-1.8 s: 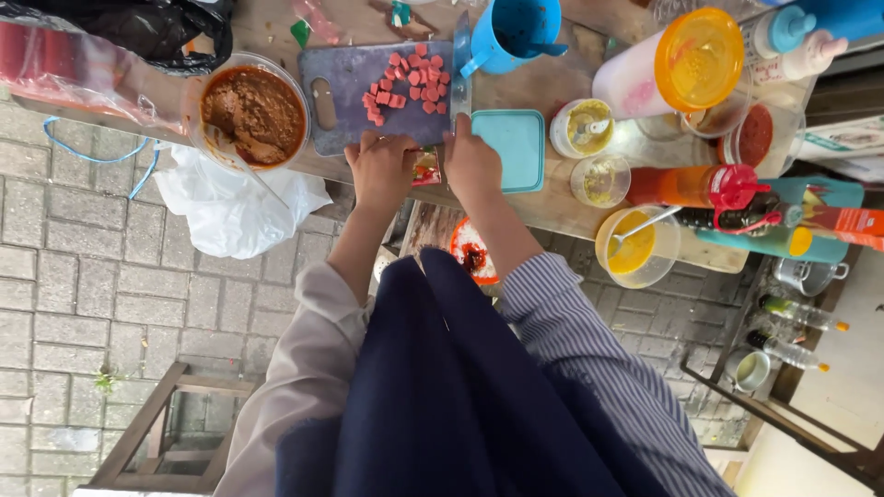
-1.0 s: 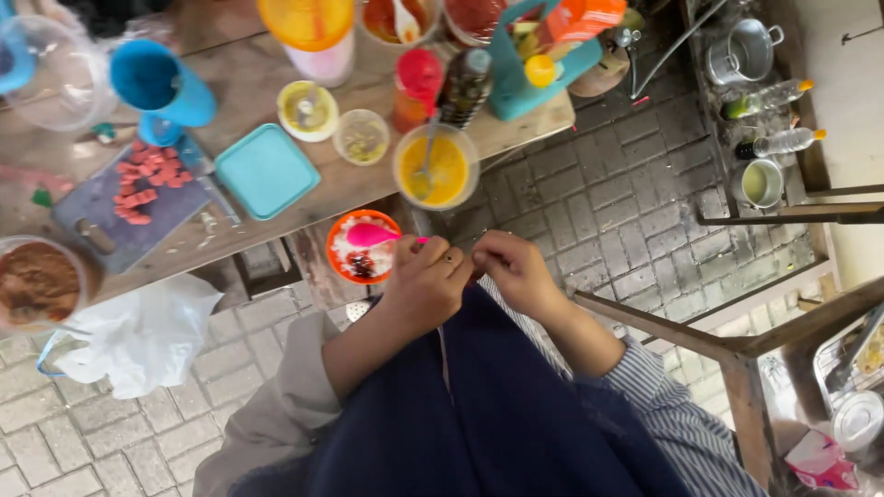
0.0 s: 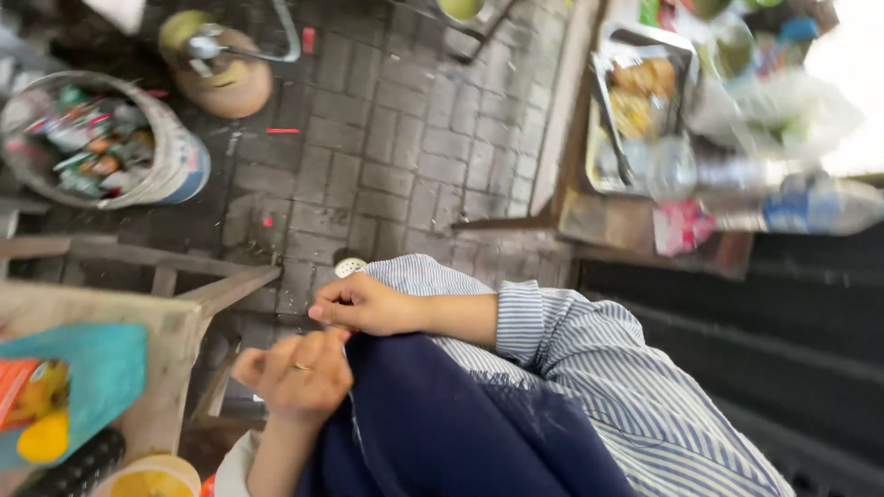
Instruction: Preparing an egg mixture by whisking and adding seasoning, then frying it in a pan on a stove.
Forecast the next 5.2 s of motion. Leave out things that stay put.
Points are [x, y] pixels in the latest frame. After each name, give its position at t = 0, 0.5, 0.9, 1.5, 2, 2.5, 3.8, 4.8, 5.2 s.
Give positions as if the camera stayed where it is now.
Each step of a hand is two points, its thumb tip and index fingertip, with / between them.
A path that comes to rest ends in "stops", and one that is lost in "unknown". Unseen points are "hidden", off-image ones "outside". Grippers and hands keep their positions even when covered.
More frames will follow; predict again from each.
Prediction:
red seasoning sachet: [368, 364] [476, 314] [343, 341] [156, 447] [110, 472] [122, 487] [123, 482] [170, 449] [158, 428]
left hand: [340, 333]/[335, 336] [458, 320]/[454, 317] [327, 350]/[327, 350] [161, 491]/[90, 492] outside outside [136, 484]/[142, 490] [156, 492]/[150, 496] [165, 431]/[158, 434]
right hand: [310, 312]/[344, 323] [473, 270]/[471, 288] [322, 325]/[333, 314] [169, 413]/[130, 414] [126, 464]/[100, 450] [140, 481]/[119, 474] [129, 483]/[111, 478] [171, 433]/[171, 429] [178, 432]/[151, 425]

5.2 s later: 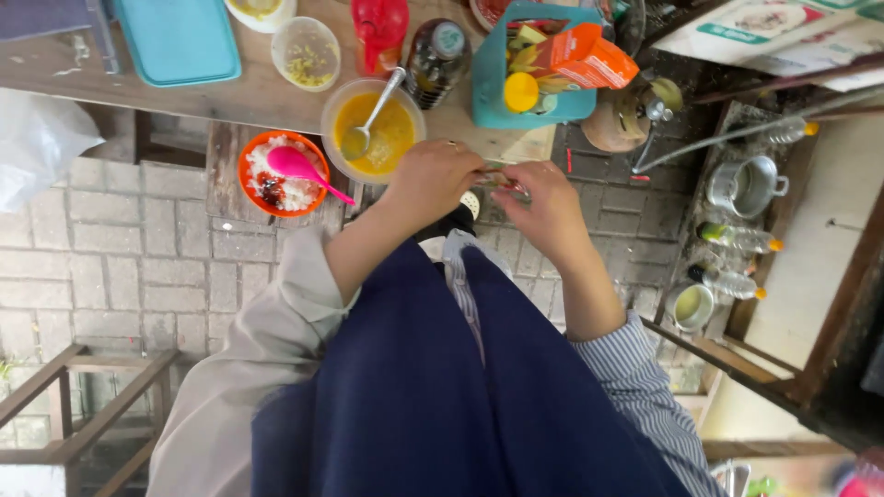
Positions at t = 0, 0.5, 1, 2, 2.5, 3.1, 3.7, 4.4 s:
red seasoning sachet: [493, 177] [214, 65] [214, 54] hidden hidden hidden hidden hidden
clear plastic bowl of beaten egg: [373, 130] [373, 130] [379, 143] [762, 259] outside outside outside outside
metal spoon: [374, 113] [374, 113] [374, 113] [872, 290] outside outside outside outside
left hand: [476, 176]/[476, 171] [205, 74]/[204, 78] [306, 155]/[326, 156] [723, 245]/[696, 201] [882, 286]/[842, 256] outside outside outside
right hand: [493, 196]/[501, 175] [467, 189]/[467, 177] [423, 171]/[425, 150] [800, 281]/[798, 279] outside outside outside outside

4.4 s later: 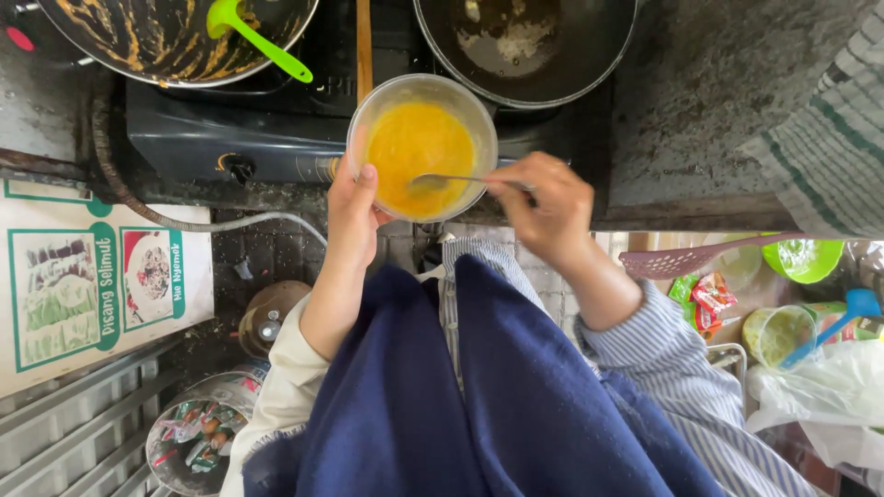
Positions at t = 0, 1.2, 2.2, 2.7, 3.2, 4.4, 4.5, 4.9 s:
clear plastic bowl of beaten egg: [421, 149] [436, 142] [452, 138] [462, 103] [509, 111] [411, 123] [386, 139] [327, 215]
metal spoon: [463, 179] [468, 172] [510, 128] [498, 124] [527, 86] [422, 124] stops
left hand: [371, 161]/[365, 128] [383, 152]/[378, 119] [401, 138]/[394, 109] [408, 105]/[400, 77] [460, 103]/[448, 77] [344, 134]/[341, 100] [318, 152]/[318, 114] [255, 234]/[263, 186]
right hand: [488, 181]/[485, 184] [494, 172]/[492, 178] [548, 124]/[544, 134] [520, 135]/[517, 142] [549, 101]/[543, 111] [486, 192]/[501, 197] [473, 184]/[493, 188] [476, 182]/[484, 191]

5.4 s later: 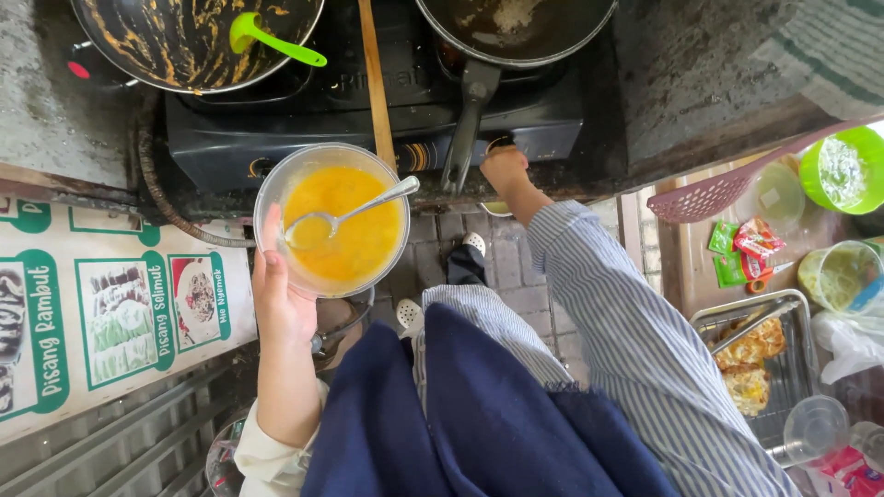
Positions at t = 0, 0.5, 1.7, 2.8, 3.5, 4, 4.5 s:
clear plastic bowl of beaten egg: [331, 220] [371, 191] outside outside outside outside outside
small black frying pan: [515, 22] [515, 22] outside outside stops
left hand: [263, 250]/[267, 203] [302, 215]/[308, 175] [479, 148]/[459, 130] [478, 155]/[457, 130] stops
right hand: [500, 164]/[503, 160] [490, 159]/[511, 141] outside outside outside outside outside

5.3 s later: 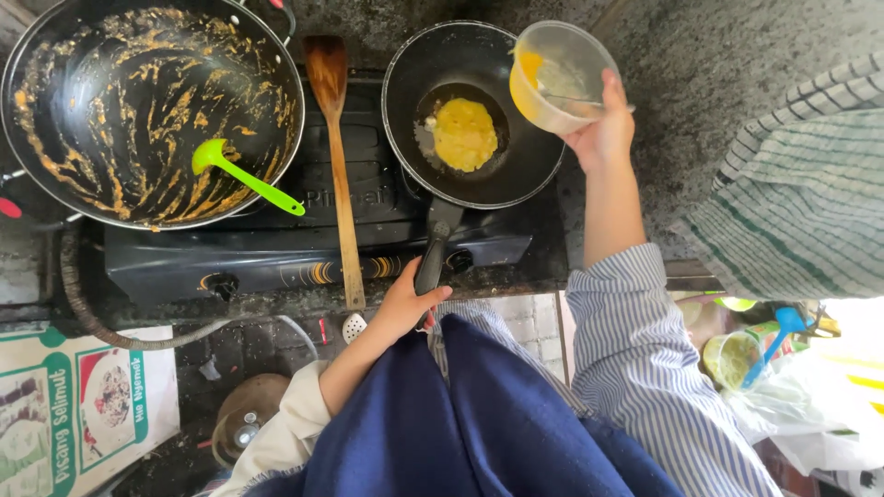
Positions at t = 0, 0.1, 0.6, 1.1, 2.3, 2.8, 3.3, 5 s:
clear plastic bowl of beaten egg: [562, 77] [566, 87] [560, 224] [570, 381] [638, 275] [652, 284] [652, 284] hidden
small black frying pan: [474, 115] [473, 115] [467, 111] [462, 109] [461, 135] [471, 112] hidden hidden
left hand: [449, 290]/[427, 257] [446, 284]/[436, 264] [438, 283]/[433, 263] [420, 282]/[418, 261] [435, 308]/[381, 270] [429, 355]/[425, 354] outside outside
right hand: [609, 78]/[607, 70] [610, 96]/[595, 90] [601, 249]/[598, 231] [588, 408]/[578, 395] [645, 289]/[624, 302] [626, 402]/[610, 394] outside unknown

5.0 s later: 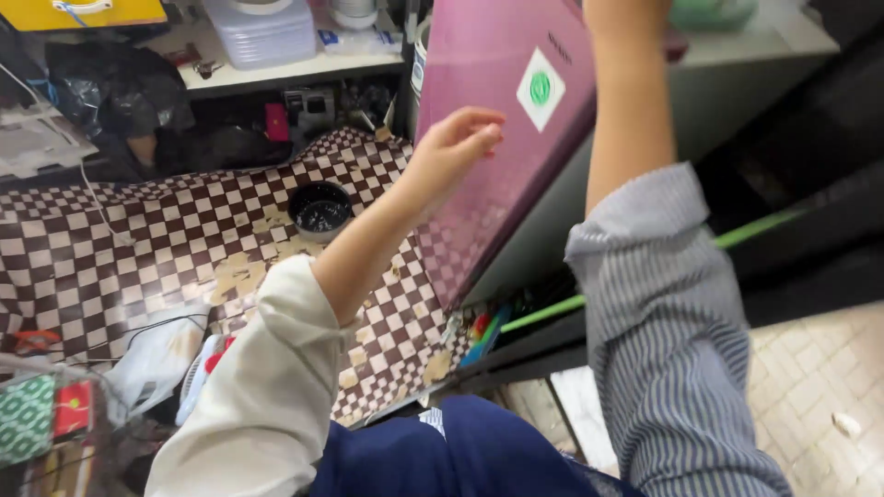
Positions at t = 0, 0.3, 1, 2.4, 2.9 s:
left hand: [497, 135]/[505, 123] [514, 3]/outside outside outside outside

